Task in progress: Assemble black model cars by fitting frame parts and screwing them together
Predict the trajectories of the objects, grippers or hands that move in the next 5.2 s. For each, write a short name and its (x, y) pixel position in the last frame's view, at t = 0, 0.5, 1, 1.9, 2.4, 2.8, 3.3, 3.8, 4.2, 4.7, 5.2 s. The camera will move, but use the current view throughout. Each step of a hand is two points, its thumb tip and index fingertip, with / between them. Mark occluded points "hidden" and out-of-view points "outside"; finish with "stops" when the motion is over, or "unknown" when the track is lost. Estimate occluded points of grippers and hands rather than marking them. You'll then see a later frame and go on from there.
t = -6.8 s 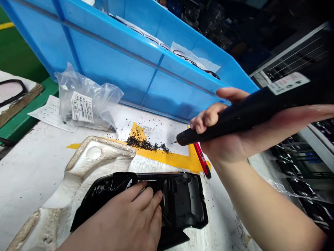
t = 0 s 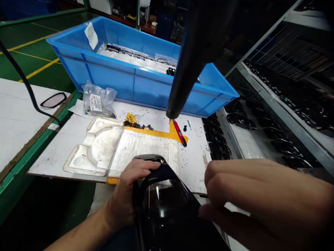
black model car body: (167, 209) (163, 204) (165, 197) (170, 178) (156, 192) (156, 207) (153, 158) (155, 157) (154, 158) (155, 158) (155, 161)
left hand: (156, 203)/(151, 175) (157, 206)/(155, 178) (162, 194)/(164, 169) (167, 178)/(172, 156) (149, 186)/(154, 162) (143, 186)/(148, 165) (165, 176)/(152, 146) (164, 163)/(154, 147) (168, 168)/(152, 147) (163, 163)/(152, 147) (148, 161)/(149, 160)

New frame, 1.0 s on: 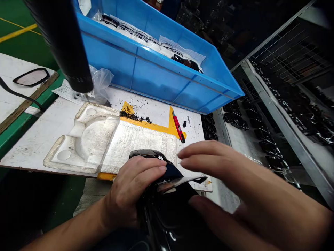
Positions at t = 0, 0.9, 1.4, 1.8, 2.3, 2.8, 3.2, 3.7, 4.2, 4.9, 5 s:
black model car body: (170, 206) (174, 181) (160, 199) (157, 215) (151, 154) (153, 152) (152, 153) (152, 154) (154, 157) (152, 154) (151, 153)
left hand: (163, 197)/(168, 171) (169, 179)/(177, 155) (149, 189)/(157, 163) (141, 187)/(150, 165) (164, 173)/(152, 141) (163, 159)/(152, 141) (167, 165)/(151, 141) (162, 160)/(150, 141) (146, 157)/(147, 155) (158, 196)/(147, 153) (160, 192)/(146, 154)
right hand: (195, 192)/(182, 169) (172, 163)/(171, 146) (209, 229)/(169, 179) (166, 185)/(160, 177) (159, 163)/(161, 151) (155, 160)/(155, 150) (158, 160)/(154, 150) (161, 157)/(150, 146) (170, 176)/(174, 182) (161, 165)/(165, 152) (157, 163)/(162, 148)

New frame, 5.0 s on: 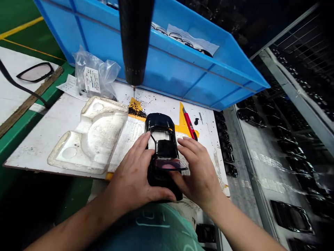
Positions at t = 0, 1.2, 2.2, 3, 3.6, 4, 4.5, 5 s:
left hand: (176, 200)/(158, 155) (167, 174)/(156, 159) (153, 168)/(152, 150) (169, 174)/(152, 143) (169, 159)/(159, 152) (177, 160)/(161, 143) (171, 156)/(160, 151) (156, 153)/(156, 154)
right hand: (172, 166)/(178, 149) (173, 218)/(167, 174) (203, 173)/(190, 161) (174, 160)/(170, 140) (175, 157)/(156, 144) (175, 156)/(161, 142) (176, 161)/(165, 136) (176, 187)/(177, 190)

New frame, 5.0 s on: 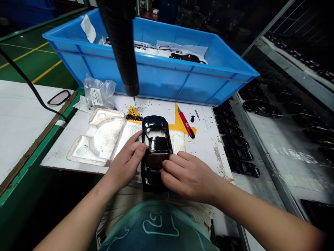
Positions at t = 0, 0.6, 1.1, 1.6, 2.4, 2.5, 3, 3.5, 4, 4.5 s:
black model car body: (157, 152) (156, 153) (157, 151) (158, 152) (161, 156) (162, 156) (162, 158) (159, 153) (160, 152) (158, 149)
left hand: (145, 146)/(149, 149) (143, 155)/(150, 147) (163, 179)/(149, 153) (158, 162)/(150, 150) (148, 162)/(144, 141) (152, 179)/(147, 150) (161, 199)/(149, 158) (173, 153)/(159, 134) (174, 160)/(156, 137) (170, 151)/(159, 139)
right hand: (163, 173)/(167, 178) (160, 156)/(156, 142) (162, 149)/(155, 138) (168, 214)/(161, 168) (172, 203)/(170, 164) (180, 206)/(174, 165) (177, 229)/(174, 164) (161, 148)/(158, 134) (161, 152)/(159, 143) (164, 153)/(158, 143)

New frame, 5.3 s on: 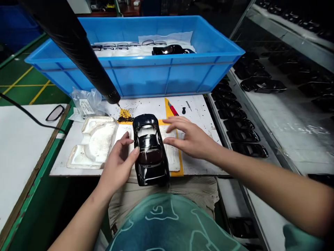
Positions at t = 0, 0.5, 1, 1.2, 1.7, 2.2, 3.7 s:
left hand: (139, 148)/(134, 141) (133, 148)/(140, 145) (152, 170)/(142, 144) (152, 170)/(143, 148) (153, 172)/(143, 154) (145, 156)/(141, 149) (132, 186)/(124, 161)
right hand: (161, 142)/(164, 136) (152, 167)/(159, 173) (151, 160)/(150, 148) (147, 150)/(143, 140) (144, 146)/(139, 138) (160, 202)/(151, 161) (138, 195)/(148, 145)

